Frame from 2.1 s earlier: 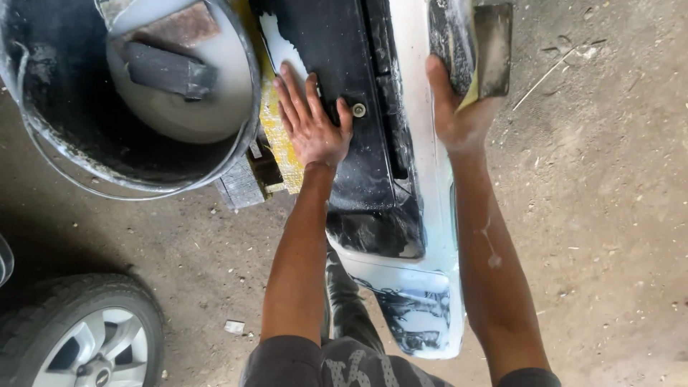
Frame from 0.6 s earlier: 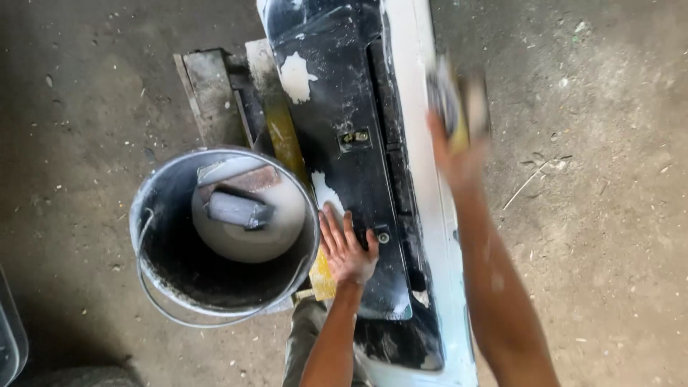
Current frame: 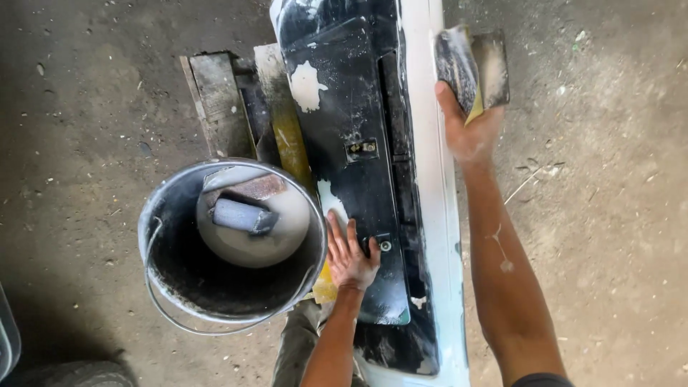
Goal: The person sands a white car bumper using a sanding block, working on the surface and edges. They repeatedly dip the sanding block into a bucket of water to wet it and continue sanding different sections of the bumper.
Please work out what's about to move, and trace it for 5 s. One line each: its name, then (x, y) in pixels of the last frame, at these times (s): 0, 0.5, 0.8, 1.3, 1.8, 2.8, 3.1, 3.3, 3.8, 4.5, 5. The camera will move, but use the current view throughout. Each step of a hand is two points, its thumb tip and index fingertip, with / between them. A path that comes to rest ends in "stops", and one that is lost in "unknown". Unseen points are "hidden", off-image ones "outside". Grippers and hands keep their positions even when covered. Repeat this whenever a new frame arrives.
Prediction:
sanding block wrapped in black and yellow sandpaper: (471, 70) (473, 11) (467, 197) (468, 209) (477, 248) (480, 262) (474, 135) (480, 289) (477, 271) (469, 254) (468, 333)
right hand: (444, 92)/(458, 78) (447, 48)/(476, 31) (440, 191)/(460, 168) (443, 182)/(458, 162) (463, 252)/(465, 229) (461, 252)/(470, 230) (446, 146)/(486, 126) (460, 276)/(467, 256) (459, 268)/(465, 244) (449, 246)/(460, 235) (455, 326)/(464, 314)

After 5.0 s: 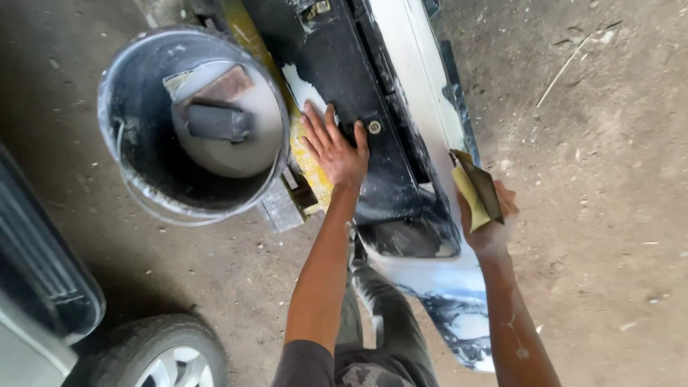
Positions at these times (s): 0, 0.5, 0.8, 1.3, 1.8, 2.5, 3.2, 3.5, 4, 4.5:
sanding block wrapped in black and yellow sandpaper: (476, 190) (603, 284) (553, 266) (369, 237) (246, 116) (246, 114) (231, 133) (333, 226) (363, 333) (449, 184)
left hand: (356, 124)/(326, 105) (508, 300)/(515, 267) (480, 274)/(501, 243) (366, 10)/outside (209, 91)/(228, 108) (229, 108)/(227, 114) (238, 79)/(249, 86) (338, 89)/(322, 110) (443, 109)/(452, 36) (411, 58)/(438, 5)
right hand: (460, 186)/(469, 171) (561, 271)/(594, 270) (523, 254)/(566, 261) (350, 224)/(392, 232) (229, 120)/(233, 120) (244, 118)/(251, 114) (212, 143)/(230, 143) (305, 221)/(347, 208) (352, 329)/(366, 329) (427, 189)/(447, 178)

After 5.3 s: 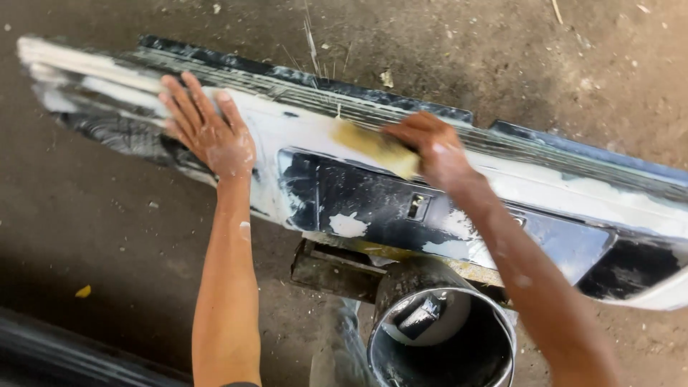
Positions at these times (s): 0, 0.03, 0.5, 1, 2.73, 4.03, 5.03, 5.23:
sanding block wrapped in black and yellow sandpaper: (378, 146) (394, 152) (460, 167) (485, 187) (387, 166) (381, 144) (329, 120) (403, 168)
left hand: (217, 98)/(177, 78) (215, 101)/(178, 79) (209, 109)/(169, 86) (212, 108)/(174, 86) (214, 131)/(193, 114) (230, 149)/(182, 153) (232, 141)/(187, 149) (238, 144)/(193, 150)
right hand: (433, 145)/(402, 132) (435, 144)/(404, 132) (461, 169)/(455, 149) (478, 179)/(474, 158) (430, 158)/(401, 144) (382, 147)/(379, 134) (344, 110)/(336, 102) (393, 140)/(381, 134)

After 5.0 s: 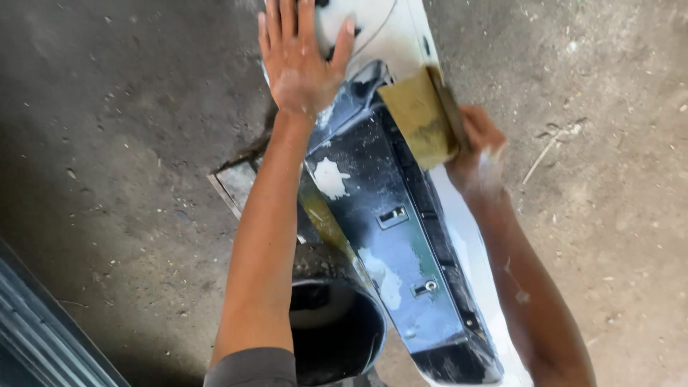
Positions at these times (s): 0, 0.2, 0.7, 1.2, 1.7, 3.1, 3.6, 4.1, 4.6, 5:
sanding block wrapped in black and yellow sandpaper: (426, 116) (448, 210) (443, 175) (443, 187) (412, 144) (419, 162) (440, 200) (453, 229) (446, 210) (452, 234)
right hand: (446, 123)/(449, 112) (462, 184)/(463, 171) (451, 180)/(456, 166) (454, 185)/(461, 174) (428, 151)/(445, 120) (436, 169)/(450, 139) (449, 206)/(464, 179) (462, 226)/(474, 206) (452, 199)/(464, 182) (461, 216)/(469, 197)

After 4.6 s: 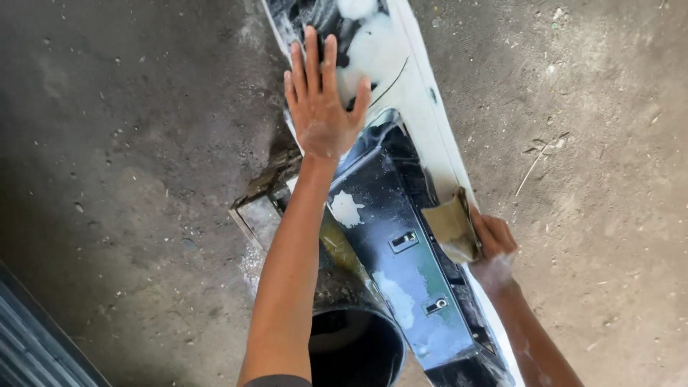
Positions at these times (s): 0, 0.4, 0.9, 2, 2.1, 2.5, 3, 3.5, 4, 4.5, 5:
sanding block wrapped in black and yellow sandpaper: (453, 227) (458, 247) (455, 237) (417, 153) (427, 180) (422, 158) (467, 171) (452, 188) (466, 177) (494, 203) (498, 211)
right hand: (457, 216)/(468, 200) (465, 230)/(472, 212) (457, 234)/(474, 214) (426, 152)/(443, 131) (440, 186)/(450, 157) (440, 168)/(440, 141) (462, 185)/(465, 165) (492, 193)/(472, 181) (468, 188)/(467, 170) (470, 213)/(481, 187) (473, 219)/(490, 190)

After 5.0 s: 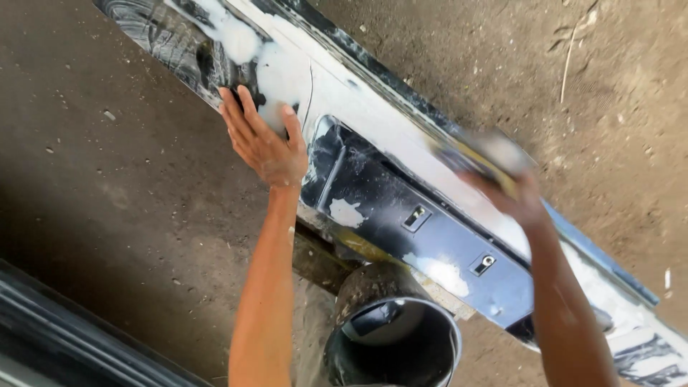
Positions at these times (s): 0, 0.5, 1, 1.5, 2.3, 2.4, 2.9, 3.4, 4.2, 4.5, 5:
sanding block wrapped in black and yellow sandpaper: (484, 160) (474, 156) (439, 143) (429, 136) (458, 148) (385, 77) (426, 128) (485, 160) (423, 111) (464, 151) (483, 156)
right hand: (461, 178)/(467, 142) (499, 147)/(469, 133) (426, 107)/(420, 98) (449, 151)/(443, 121) (502, 134)/(479, 125) (434, 79)/(427, 69) (449, 103)/(422, 102) (512, 148)/(476, 136) (422, 140)/(423, 111) (468, 148)/(459, 126) (492, 143)/(471, 133)

